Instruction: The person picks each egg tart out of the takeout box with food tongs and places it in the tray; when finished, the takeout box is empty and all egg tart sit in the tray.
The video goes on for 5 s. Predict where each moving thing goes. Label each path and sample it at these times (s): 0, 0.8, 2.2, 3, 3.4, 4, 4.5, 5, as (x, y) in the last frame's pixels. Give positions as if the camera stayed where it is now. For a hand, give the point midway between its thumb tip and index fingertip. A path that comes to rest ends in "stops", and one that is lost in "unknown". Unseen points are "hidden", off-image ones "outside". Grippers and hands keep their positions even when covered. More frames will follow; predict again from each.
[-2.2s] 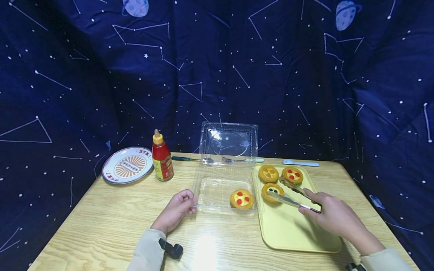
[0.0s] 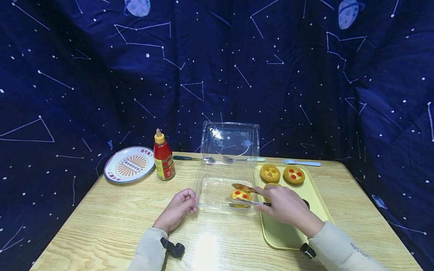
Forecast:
metal food tongs with black handle: (258, 197) (259, 197) (262, 194) (297, 194) (312, 197) (323, 201) stops
egg tart with three red berries: (241, 197) (241, 195) (244, 190) (276, 188) (293, 189) (304, 193) (303, 194) (301, 195)
right hand: (259, 197) (259, 196) (264, 194) (299, 194) (316, 198) (327, 202) stops

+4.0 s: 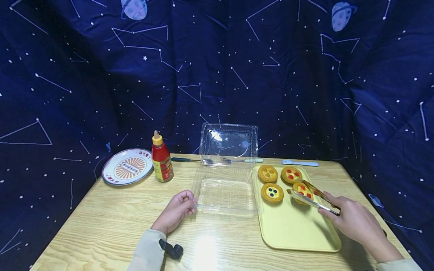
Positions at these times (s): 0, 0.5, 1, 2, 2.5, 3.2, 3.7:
metal food tongs with black handle: (320, 200) (318, 201) (318, 200) (339, 200) (347, 206) (344, 209) (345, 209)
right hand: (324, 201) (321, 200) (323, 200) (342, 199) (347, 206) (345, 206) (348, 202)

